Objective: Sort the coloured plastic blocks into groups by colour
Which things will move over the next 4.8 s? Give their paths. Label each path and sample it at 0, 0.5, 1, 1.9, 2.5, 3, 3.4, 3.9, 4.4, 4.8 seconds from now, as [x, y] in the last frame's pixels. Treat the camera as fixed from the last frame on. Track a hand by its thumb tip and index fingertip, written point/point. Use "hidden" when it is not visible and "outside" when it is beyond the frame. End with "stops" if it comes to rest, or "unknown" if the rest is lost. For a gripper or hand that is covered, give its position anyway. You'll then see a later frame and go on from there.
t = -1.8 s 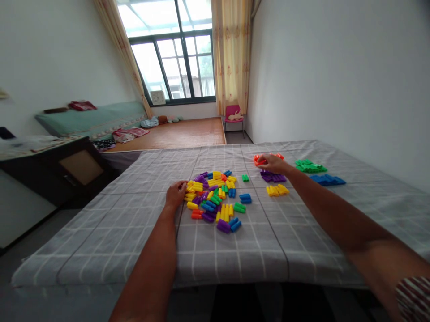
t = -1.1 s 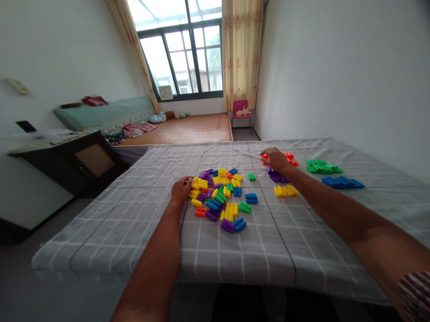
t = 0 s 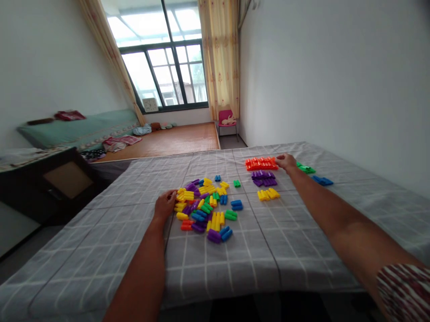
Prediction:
blue block: [198, 216] [198, 216] [197, 219] [243, 209] [294, 172] [339, 176] [333, 181] [333, 189] [333, 189] hidden
blue block: [236, 205] [236, 205] [236, 205] [236, 205] [236, 205] [236, 205] [236, 205] [236, 205] [237, 205] [292, 178]

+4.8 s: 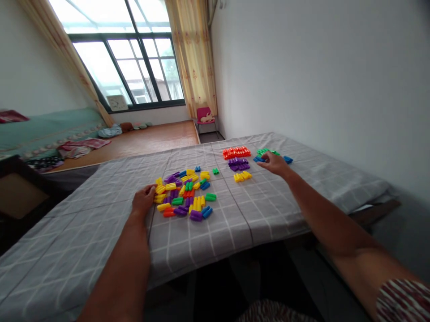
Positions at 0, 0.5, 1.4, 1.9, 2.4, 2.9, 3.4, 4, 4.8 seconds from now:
blue block: [259, 160] [279, 167] stops
blue block: [182, 174] [182, 174] [182, 174] [183, 172] [212, 176] [239, 162] [285, 166] hidden hidden
blue block: [205, 185] [205, 185] [205, 185] [205, 185] [205, 185] [205, 185] [205, 185] [205, 185] [230, 168]
right hand: [256, 165]/[260, 160] [276, 171]/[282, 167] [191, 176]/[187, 174] [184, 175]/[181, 169] [212, 180]/[208, 176] [242, 165]/[242, 159] [286, 166]/[290, 166] [272, 158]/[271, 156] [230, 171]/[231, 166]

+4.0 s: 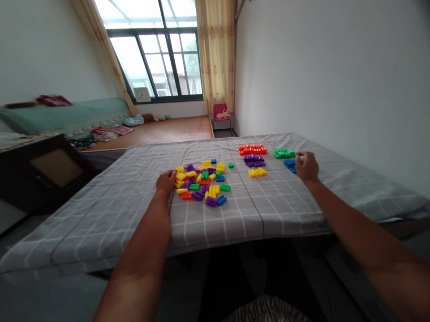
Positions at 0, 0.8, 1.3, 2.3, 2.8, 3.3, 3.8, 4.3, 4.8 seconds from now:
blue block: [220, 179] [246, 162] [315, 165] hidden hidden hidden hidden hidden hidden
blue block: [221, 199] [221, 199] [221, 199] [221, 198] [263, 158] [313, 164] [311, 165] hidden hidden
right hand: [290, 156]/[290, 155] [246, 165]/[247, 160] [312, 167]/[314, 165] [223, 200]/[223, 193] [263, 164]/[262, 156] [312, 168]/[308, 161] [313, 168]/[312, 163] [299, 153]/[296, 153] [284, 158]/[285, 160]

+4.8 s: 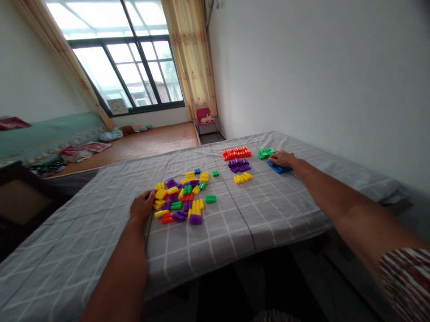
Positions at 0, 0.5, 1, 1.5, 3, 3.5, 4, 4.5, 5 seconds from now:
short blue block: [197, 171] [197, 171] [198, 172] [206, 164] hidden hidden hidden hidden hidden
green block: [203, 185] [203, 185] [203, 185] [203, 185] [203, 185] [203, 185] [212, 188] [210, 183] [213, 181]
right hand: [268, 160]/[270, 161] [265, 156]/[267, 154] [200, 172]/[198, 168] [208, 167]/[204, 162] [273, 162]/[272, 162] [206, 188]/[205, 185] [209, 192]/[207, 188] [204, 189]/[201, 184] [201, 216]/[192, 211]

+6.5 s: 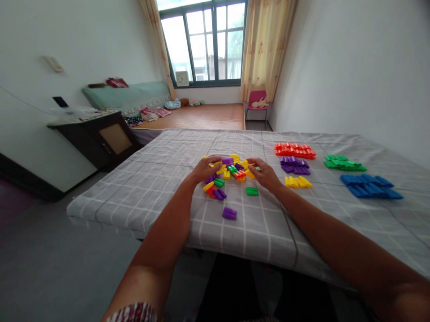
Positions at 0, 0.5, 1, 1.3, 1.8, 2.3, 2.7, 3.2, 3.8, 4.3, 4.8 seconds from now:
bunch of yellow blocks: [251, 173] [253, 183] stops
yellow block: hidden [248, 163] [246, 165] [251, 166] [251, 166] [262, 156] [315, 178] [316, 184] [313, 187] stops
left hand: [224, 167]/[227, 162] [212, 158]/[213, 160] [211, 165]/[216, 163] [203, 161]/[209, 159] [199, 162]/[204, 160] [196, 162]/[200, 160] [197, 162]/[200, 159] [196, 162]/[200, 159] [200, 162]/[204, 160] [195, 163]/[199, 157] [191, 161]/[194, 155]
right hand: [248, 166]/[246, 159] [255, 158]/[251, 154] [249, 168]/[246, 164] [260, 169]/[254, 167] [250, 171]/[252, 162] [267, 160]/[260, 150] [320, 178]/[309, 173] [312, 178]/[307, 178] [302, 165]/[298, 163] [224, 163]/[220, 161] [202, 161]/[202, 157]

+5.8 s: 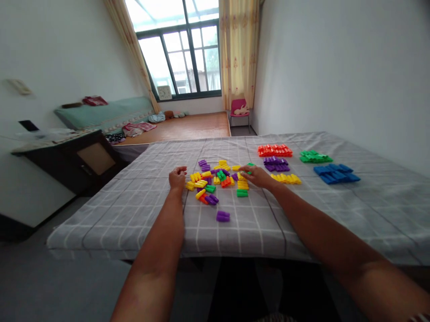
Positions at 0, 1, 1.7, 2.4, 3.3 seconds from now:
yellow block: [243, 174] [272, 177] stops
left hand: [183, 173]/[186, 168] [185, 173]/[188, 168] [190, 168]/[195, 164] [201, 187]/[205, 182] [197, 179]/[195, 171]
right hand: [243, 177]/[237, 173] [274, 183]/[268, 174] [248, 171]/[247, 168] [250, 190]/[246, 183] [255, 188]/[249, 184]

